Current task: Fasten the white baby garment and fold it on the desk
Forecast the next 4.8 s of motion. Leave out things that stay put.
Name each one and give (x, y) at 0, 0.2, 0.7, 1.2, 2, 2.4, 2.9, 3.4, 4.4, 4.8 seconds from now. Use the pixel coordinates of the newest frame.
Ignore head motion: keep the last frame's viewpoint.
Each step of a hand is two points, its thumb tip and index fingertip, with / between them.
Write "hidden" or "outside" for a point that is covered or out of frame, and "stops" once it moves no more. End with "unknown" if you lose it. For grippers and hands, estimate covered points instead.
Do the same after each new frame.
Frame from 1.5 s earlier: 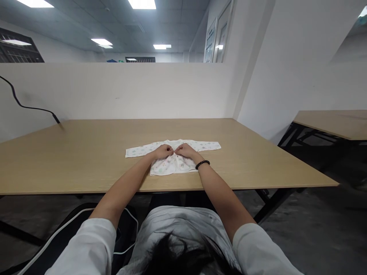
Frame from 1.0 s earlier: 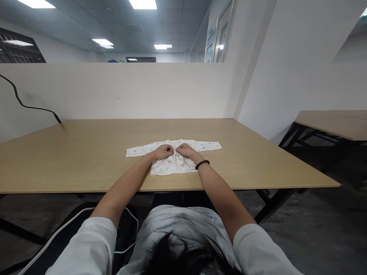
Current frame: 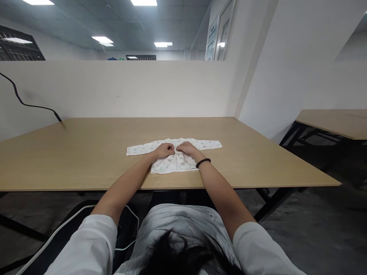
left hand: (174, 154)/(172, 153) (174, 154)/(172, 153) (175, 159)/(174, 158) (176, 161)/(175, 160) (178, 161)/(177, 157) (177, 161)/(177, 156) (178, 161)/(176, 158) (177, 161)/(175, 161) (176, 151)/(179, 147) (173, 149)/(173, 139)
right hand: (178, 151)/(183, 150) (178, 152)/(182, 151) (176, 159)/(183, 154) (179, 156)/(183, 155) (179, 159)/(180, 159) (179, 158)/(179, 158) (179, 159)/(180, 158) (179, 159)/(180, 158) (177, 170)/(177, 171) (173, 166)/(179, 169)

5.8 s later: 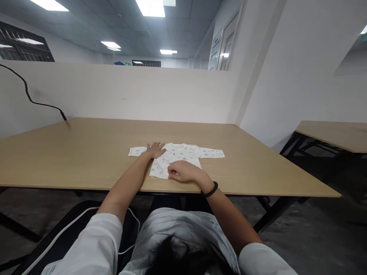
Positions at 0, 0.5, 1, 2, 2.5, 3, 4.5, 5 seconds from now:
white patterned baby garment: (177, 157) (176, 161) (175, 161) (178, 137) (175, 153) (174, 157) (177, 154) (177, 154)
left hand: (166, 150)/(165, 144) (178, 155)/(177, 148) (161, 150)/(159, 148) (145, 131)/(146, 130) (155, 150)/(148, 151) (144, 148)/(139, 147) (142, 149)/(134, 149) (147, 147)/(145, 148)
right hand: (171, 174)/(174, 177) (179, 149)/(178, 147) (195, 151)/(194, 150) (202, 136)/(204, 138) (208, 138)/(207, 146) (176, 159)/(175, 152) (215, 154)/(218, 154) (213, 143)/(215, 143)

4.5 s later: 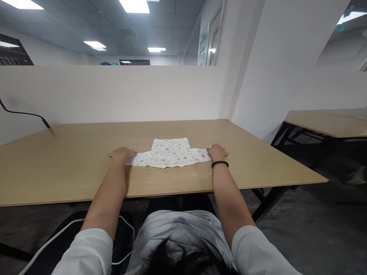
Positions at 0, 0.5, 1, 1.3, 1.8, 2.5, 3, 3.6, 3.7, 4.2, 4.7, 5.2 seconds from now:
white patterned baby garment: (171, 154) (170, 154) (167, 154) (167, 154) (167, 153) (169, 152) (169, 153) (171, 152) (171, 152) (172, 158) (174, 168) (174, 172)
left hand: (134, 152)/(126, 152) (139, 149)/(136, 150) (133, 141)/(132, 140) (134, 141)/(133, 139) (141, 133)/(139, 131) (158, 147)/(158, 144) (159, 152)/(159, 150) (171, 157)/(174, 150) (171, 157)/(174, 150) (168, 173)/(174, 163) (159, 197)/(172, 180) (150, 197)/(159, 190)
right hand: (209, 150)/(212, 150) (206, 139)/(207, 140) (182, 139)/(182, 134) (179, 143)/(179, 142) (171, 159)/(174, 149) (175, 153)/(176, 155) (178, 154)/(179, 156) (171, 157)/(172, 150) (170, 157)/(172, 150) (177, 166)/(175, 158) (190, 198)/(182, 176) (196, 194)/(191, 185)

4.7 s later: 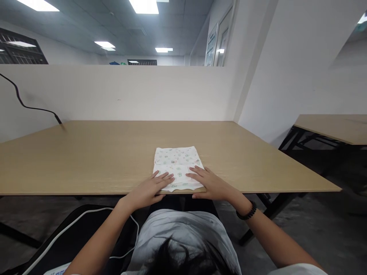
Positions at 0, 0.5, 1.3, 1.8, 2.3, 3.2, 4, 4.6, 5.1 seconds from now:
white patterned baby garment: (178, 168) (178, 172) (179, 156) (178, 157) (178, 157) (179, 157) stops
left hand: (163, 195)/(176, 180) (154, 195)/(163, 188) (165, 148)/(162, 145) (164, 147)/(164, 139) (177, 158)/(176, 151) (163, 153)/(157, 151) (162, 150)/(158, 144) (161, 149)/(159, 142) (171, 156)/(170, 148)
right hand: (193, 199)/(186, 176) (199, 195)/(194, 186) (194, 145)/(194, 147) (194, 144)/(193, 139) (178, 156)/(177, 151) (197, 150)/(197, 145) (193, 148)/(195, 147) (194, 153)/(196, 147) (186, 154)/(186, 148)

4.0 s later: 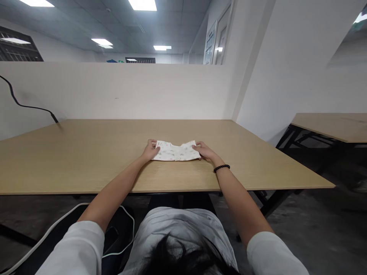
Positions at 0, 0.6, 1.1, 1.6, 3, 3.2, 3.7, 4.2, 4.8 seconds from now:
white patterned baby garment: (177, 152) (176, 152) (176, 152) (176, 152) (176, 152) (176, 152) (175, 153) (176, 154) (178, 180)
left hand: (160, 149)/(156, 143) (159, 148)/(157, 141) (169, 154)/(168, 147) (168, 155)/(173, 148) (161, 148)/(159, 149) (161, 151)/(157, 145) (162, 152)/(153, 141) (165, 147)/(163, 147) (156, 179)/(157, 171)
right hand: (191, 147)/(193, 146) (192, 151)/(194, 146) (184, 153)/(184, 147) (186, 150)/(189, 143) (192, 150)/(196, 146) (193, 152)/(197, 147) (193, 152)/(194, 150) (191, 148)/(194, 145) (204, 171)/(204, 167)

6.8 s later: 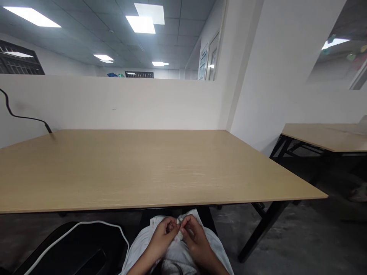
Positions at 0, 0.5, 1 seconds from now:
right hand: (181, 228)/(182, 228) (181, 225)/(179, 228) (177, 241)/(174, 223)

